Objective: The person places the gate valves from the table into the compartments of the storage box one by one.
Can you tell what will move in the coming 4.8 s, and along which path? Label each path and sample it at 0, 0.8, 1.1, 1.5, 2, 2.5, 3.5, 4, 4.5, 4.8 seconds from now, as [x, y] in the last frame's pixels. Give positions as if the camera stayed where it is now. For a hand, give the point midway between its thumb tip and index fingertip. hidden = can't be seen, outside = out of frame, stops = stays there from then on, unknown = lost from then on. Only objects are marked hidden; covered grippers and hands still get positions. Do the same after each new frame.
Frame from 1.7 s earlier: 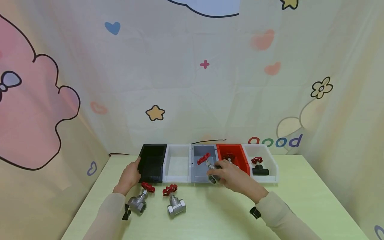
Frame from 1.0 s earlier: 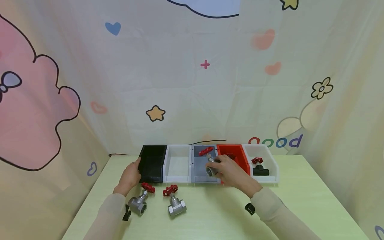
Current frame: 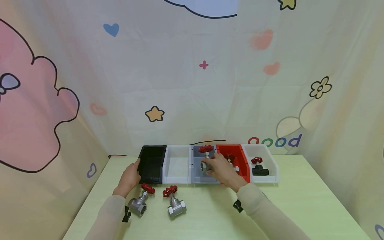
silver gate valve with red handwheel: [207, 159] [203, 162] [203, 163] [203, 163] [202, 165] stops
right hand: [205, 164] [201, 165] [201, 165] [201, 165] [200, 165] [200, 166] [202, 165] [203, 160] [213, 157] [220, 155]

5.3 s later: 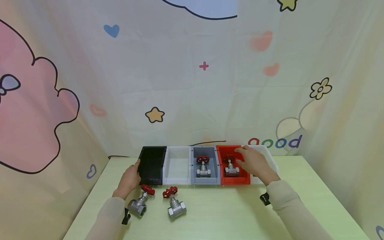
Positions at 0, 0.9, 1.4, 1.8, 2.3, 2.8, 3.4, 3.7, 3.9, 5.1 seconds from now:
left hand: [145, 163] [145, 163] [145, 163] [145, 163] [145, 162] [142, 161] [149, 167] [151, 171] [153, 175] [151, 197]
right hand: [235, 154] [258, 156] [265, 159] [268, 161] stops

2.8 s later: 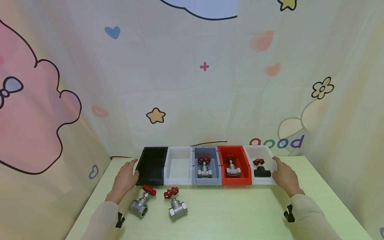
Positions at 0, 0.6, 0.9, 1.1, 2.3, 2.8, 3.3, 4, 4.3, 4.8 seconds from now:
silver gate valve with red handwheel: [143, 202] [143, 202] [143, 202] [143, 202] [143, 202] [144, 201] [144, 202] [146, 201] [145, 197] [141, 189]
left hand: [143, 161] [150, 167] [153, 172] [154, 175] [152, 198] [149, 205] [148, 204] [153, 204] [151, 201] [149, 193]

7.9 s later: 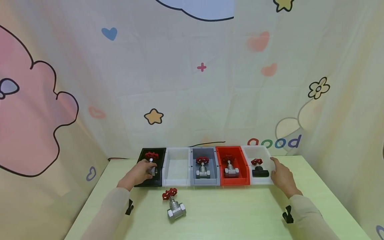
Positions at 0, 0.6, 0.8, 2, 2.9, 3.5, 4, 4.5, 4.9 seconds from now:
left hand: [159, 168] [162, 168] [161, 168] [160, 169] [161, 162] [166, 160] [171, 169] [175, 184] [179, 193]

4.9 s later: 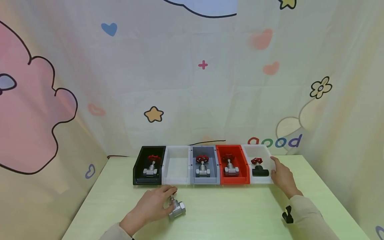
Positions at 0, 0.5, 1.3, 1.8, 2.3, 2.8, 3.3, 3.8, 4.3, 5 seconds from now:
silver gate valve with red handwheel: [175, 203] [175, 203] [174, 202] [174, 202] [173, 195] [171, 188] [171, 181] [173, 170] [173, 164] [176, 161]
left hand: [179, 192] [184, 201] [184, 203] [183, 202] [180, 197] [178, 191] [178, 184] [178, 174] [179, 169] [182, 165]

